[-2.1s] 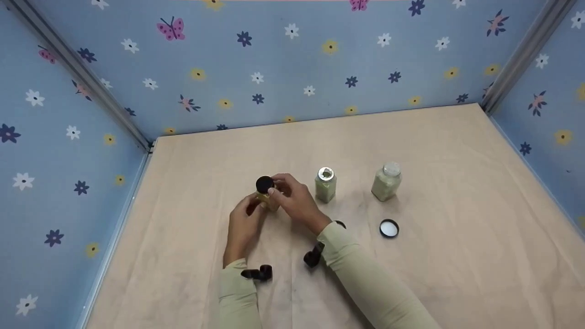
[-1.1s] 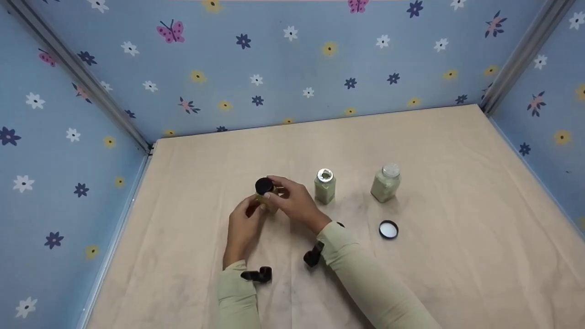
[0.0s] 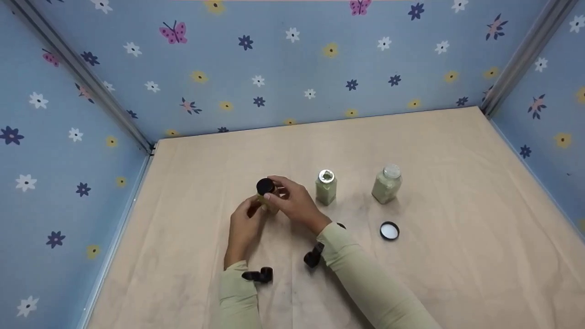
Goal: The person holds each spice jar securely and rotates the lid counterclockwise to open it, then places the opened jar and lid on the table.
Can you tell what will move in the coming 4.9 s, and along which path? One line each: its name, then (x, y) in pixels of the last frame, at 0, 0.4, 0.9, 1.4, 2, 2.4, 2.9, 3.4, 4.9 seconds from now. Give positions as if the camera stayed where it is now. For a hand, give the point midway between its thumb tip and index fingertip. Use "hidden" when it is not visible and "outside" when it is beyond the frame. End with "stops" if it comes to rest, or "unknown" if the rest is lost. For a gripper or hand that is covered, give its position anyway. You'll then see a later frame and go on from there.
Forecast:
black jar lid with white liner: (265, 186) (266, 186) (265, 186) (265, 185) (273, 178) (282, 177) (287, 181) (288, 187) (288, 200)
right hand: (261, 182) (261, 181) (261, 181) (259, 180) (268, 173) (277, 173) (283, 176) (283, 181) (285, 192)

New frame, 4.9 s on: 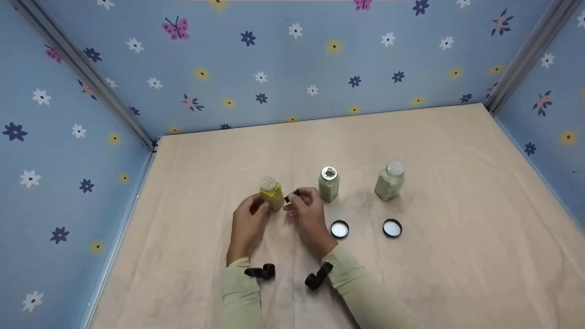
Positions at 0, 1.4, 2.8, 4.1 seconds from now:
black jar lid with white liner: (291, 196) (292, 201) (278, 218) (277, 230)
right hand: (287, 189) (281, 198) (268, 211) (266, 226)

